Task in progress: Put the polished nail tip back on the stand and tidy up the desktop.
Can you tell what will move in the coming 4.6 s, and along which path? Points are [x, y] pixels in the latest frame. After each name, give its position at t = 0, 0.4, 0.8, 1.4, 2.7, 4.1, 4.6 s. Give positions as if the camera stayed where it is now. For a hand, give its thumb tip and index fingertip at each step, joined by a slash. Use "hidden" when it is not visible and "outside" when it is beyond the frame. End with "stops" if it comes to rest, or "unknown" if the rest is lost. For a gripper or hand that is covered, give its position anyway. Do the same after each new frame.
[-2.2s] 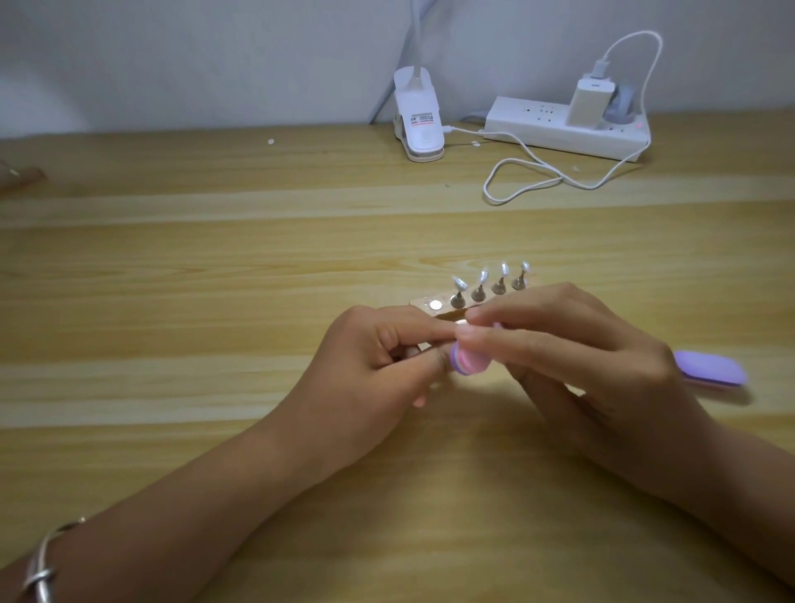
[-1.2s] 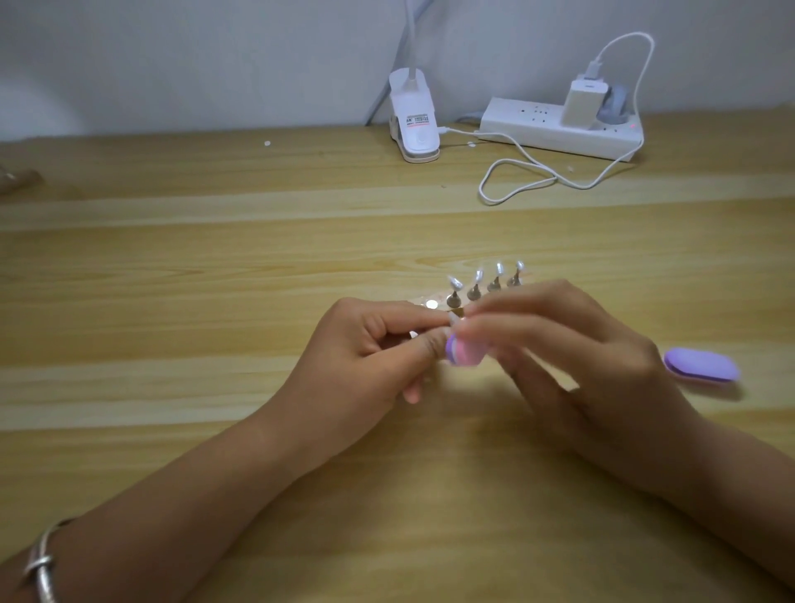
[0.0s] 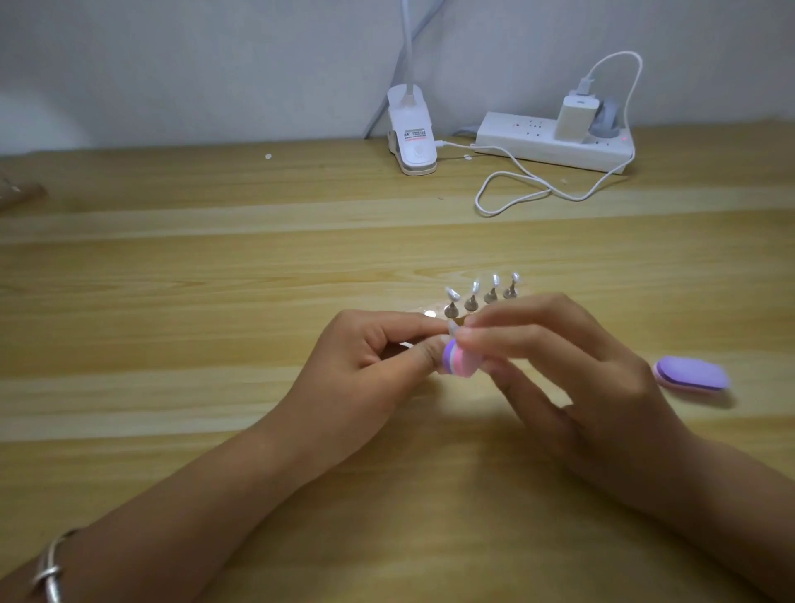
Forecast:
pink and purple nail buffer: [462, 358] [466, 357] [466, 352] [471, 342] [474, 351] [473, 358] [473, 333]
left hand: [453, 344]/[475, 356] [458, 346]/[476, 362] [457, 345]/[466, 371] [467, 348]/[479, 371] [456, 355]/[476, 368] [460, 350]/[482, 366] [465, 358]/[479, 378]
right hand: [491, 345]/[469, 339] [498, 344]/[471, 338] [497, 347]/[473, 331] [506, 343]/[473, 315] [513, 349]/[470, 322] [499, 356]/[467, 331] [495, 336]/[471, 315]

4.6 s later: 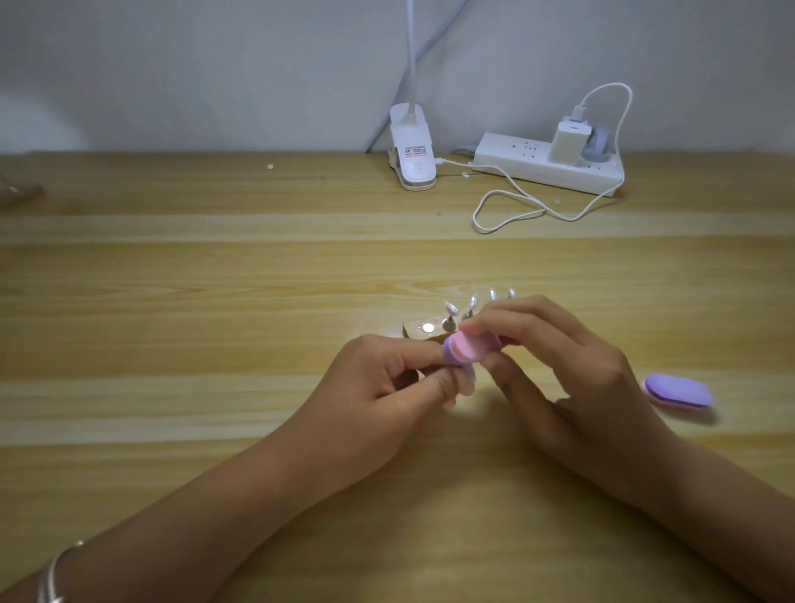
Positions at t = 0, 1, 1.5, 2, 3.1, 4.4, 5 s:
pink and purple nail buffer: [471, 347] [467, 365] [462, 356] [463, 351] [466, 374] [471, 363] [522, 326]
left hand: [464, 371]/[477, 391] [457, 363]/[473, 385] [462, 360]/[476, 390] [458, 366]/[474, 387] [452, 358]/[471, 373] [460, 350]/[472, 391] [465, 343]/[480, 378]
right hand: [493, 350]/[470, 330] [488, 362]/[466, 345] [484, 358]/[462, 330] [485, 355]/[463, 327] [488, 366]/[464, 345] [493, 361]/[469, 328] [523, 351]/[541, 314]

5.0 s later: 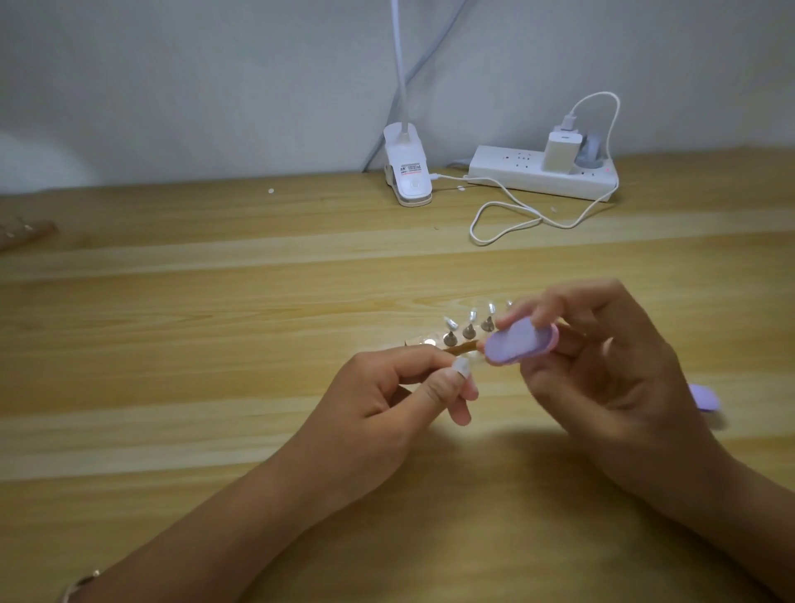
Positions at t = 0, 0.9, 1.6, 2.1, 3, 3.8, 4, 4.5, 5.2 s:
pink and purple nail buffer: [519, 341] [477, 374] [464, 386] [476, 382] [491, 348] [453, 414] [487, 360] [476, 393] [486, 358]
white nail tip on metal holder: [461, 367] [453, 366] [453, 367] [452, 368] [464, 379] [459, 378] [458, 377] [450, 380] [461, 380]
left hand: [463, 360]/[481, 393] [455, 371]/[460, 419] [450, 372]/[449, 422] [456, 376]/[457, 426] [461, 376]/[469, 415] [448, 377]/[451, 423] [453, 375]/[460, 423] [448, 377]/[457, 425] [457, 390]/[474, 409]
right hand: [522, 365]/[536, 328] [489, 371]/[470, 340] [493, 377]/[464, 356] [492, 376]/[471, 351] [514, 361]/[490, 322] [491, 398]/[457, 370] [513, 368]/[485, 342] [511, 378]/[473, 363] [513, 361]/[483, 334]

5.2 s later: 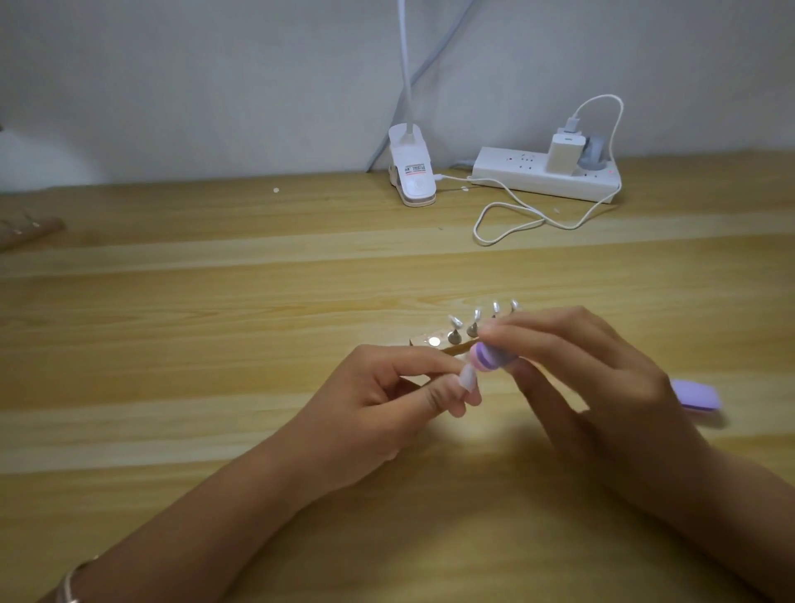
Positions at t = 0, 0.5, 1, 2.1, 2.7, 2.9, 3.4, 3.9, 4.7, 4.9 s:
pink and purple nail buffer: [491, 356] [487, 367] [483, 378] [465, 403] [470, 403] [488, 380] [469, 399] [501, 358] [465, 414] [501, 357]
white nail tip on metal holder: [467, 377] [471, 390] [466, 396] hidden [461, 370] [463, 373] [459, 369] [465, 373] [462, 373] [469, 380]
left hand: [463, 386]/[479, 405] [473, 399]/[483, 397] [471, 401]/[478, 397] [462, 399]/[483, 393] [463, 389]/[482, 384] [466, 390]/[480, 391] [467, 382]/[479, 384] [465, 383]/[475, 398] [460, 384]/[478, 395] [468, 388]/[482, 402]
right hand: [518, 358]/[488, 332] [508, 364]/[483, 340] [518, 361]/[480, 353] [505, 384]/[462, 370] [503, 383]/[471, 369] [519, 367]/[488, 351] [507, 378]/[474, 366] [521, 354]/[497, 334] [503, 394]/[464, 376] [525, 352]/[496, 333]

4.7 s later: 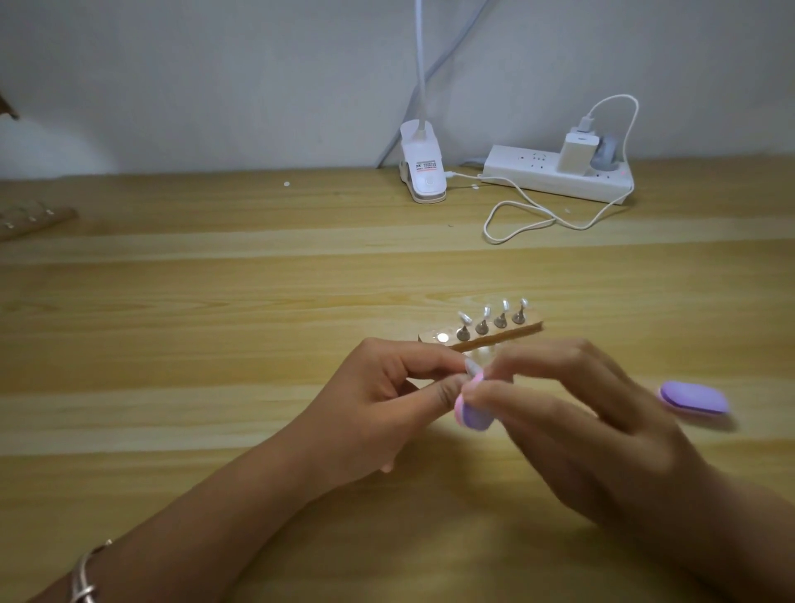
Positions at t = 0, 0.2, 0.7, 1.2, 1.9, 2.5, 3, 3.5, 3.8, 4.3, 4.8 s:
pink and purple nail buffer: [475, 409] [512, 353] [488, 376] [470, 414] [493, 376] [489, 390] [479, 407] [501, 369] [497, 371] [471, 410] [501, 369]
white nail tip on metal holder: [472, 368] [479, 375] [475, 389] [476, 391] [477, 393] [472, 388] [475, 385] [478, 381] [477, 382] [470, 371] [471, 367]
left hand: [470, 380]/[488, 391] [479, 383]/[491, 398] [477, 389]/[493, 395] [473, 393]/[498, 398] [473, 395]/[496, 396] [470, 396]/[489, 400] [466, 394]/[500, 390] [473, 390]/[492, 399] [474, 389]/[496, 393] [466, 383]/[489, 390] [465, 373]/[481, 392]
right hand: [512, 391]/[474, 371] [535, 349]/[507, 330] [528, 371]/[489, 349] [517, 383]/[474, 370] [539, 367]/[497, 348] [537, 373]/[491, 359] [525, 387]/[480, 366] [535, 364]/[497, 341] [532, 364]/[495, 346] [510, 391]/[473, 379] [526, 362]/[502, 353]

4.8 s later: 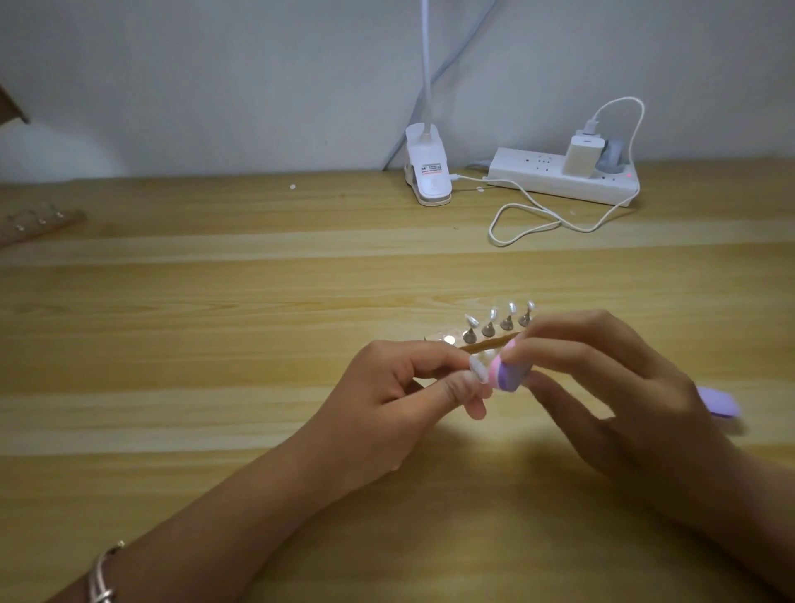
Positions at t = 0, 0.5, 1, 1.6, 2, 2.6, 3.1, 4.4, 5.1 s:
pink and purple nail buffer: [508, 372] [485, 393] [495, 380] [507, 372] [508, 370] [497, 389] [583, 286] [535, 315] [521, 330]
white nail tip on metal holder: [478, 369] [479, 380] [479, 390] [484, 381] [482, 376] [477, 368] [454, 338] [429, 332] [425, 362]
wooden nail tip stand: [484, 336] [484, 336] [484, 336] [484, 336] [484, 336] [484, 336] [484, 336] [474, 343] [473, 368]
left hand: [473, 376]/[489, 394] [478, 387]/[498, 394] [480, 389]/[492, 396] [480, 387]/[494, 396] [479, 384]/[486, 400] [471, 377]/[485, 396] [454, 345]/[462, 366] [433, 338]/[437, 320] [459, 366]/[458, 363]
right hand: [533, 365]/[509, 356] [527, 381]/[488, 355] [535, 372]/[494, 351] [542, 364]/[503, 346] [535, 370]/[504, 343] [538, 372]/[501, 355] [593, 291]/[577, 275] [538, 320]/[528, 311] [520, 339]/[515, 330]

